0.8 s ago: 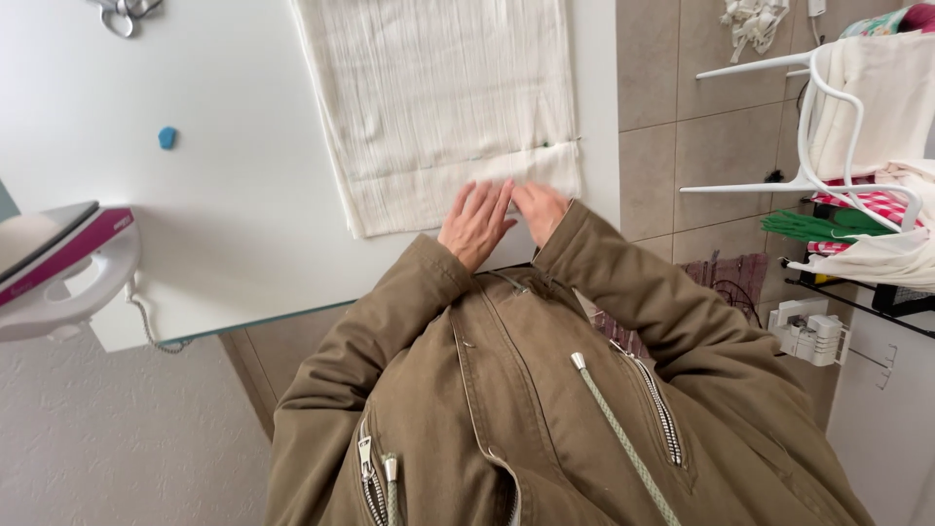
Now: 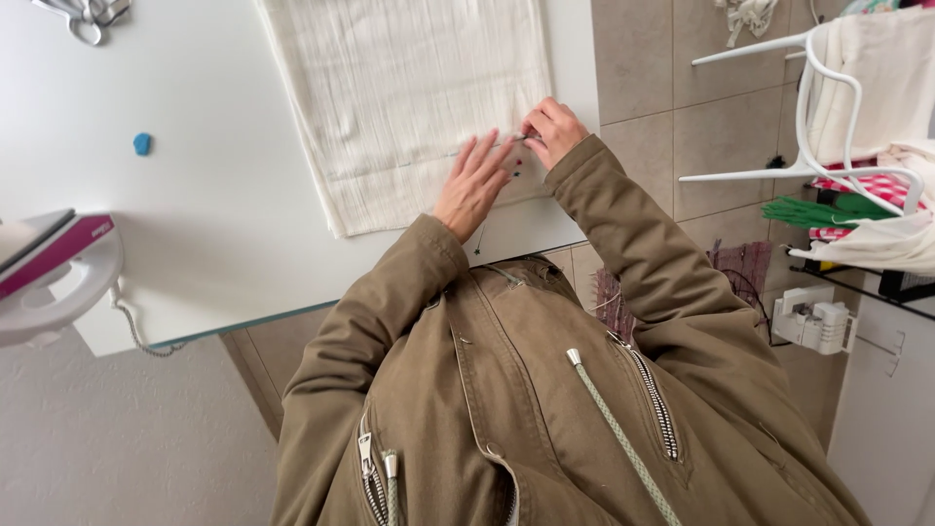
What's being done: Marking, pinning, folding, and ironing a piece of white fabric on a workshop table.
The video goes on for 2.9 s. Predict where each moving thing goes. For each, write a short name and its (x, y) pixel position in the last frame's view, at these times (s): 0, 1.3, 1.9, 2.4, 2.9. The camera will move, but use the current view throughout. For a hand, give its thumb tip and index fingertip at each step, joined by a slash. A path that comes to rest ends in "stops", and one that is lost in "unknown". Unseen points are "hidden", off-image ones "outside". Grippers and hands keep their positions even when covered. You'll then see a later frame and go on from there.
bunch of colored-head pins: (517, 168) (517, 168) (512, 192) (443, 249) (403, 256)
green-headed sewing pin: (526, 137) (575, 165) (517, 200) hidden hidden
left hand: (501, 180)/(502, 170) (510, 180)/(503, 169) (509, 209)/(509, 200) (440, 260)/(443, 257) (400, 262)/(404, 257)
right hand: (526, 143)/(527, 131) (576, 169)/(583, 166) (519, 212)/(520, 211) (452, 271)/(452, 260) (475, 241)/(470, 235)

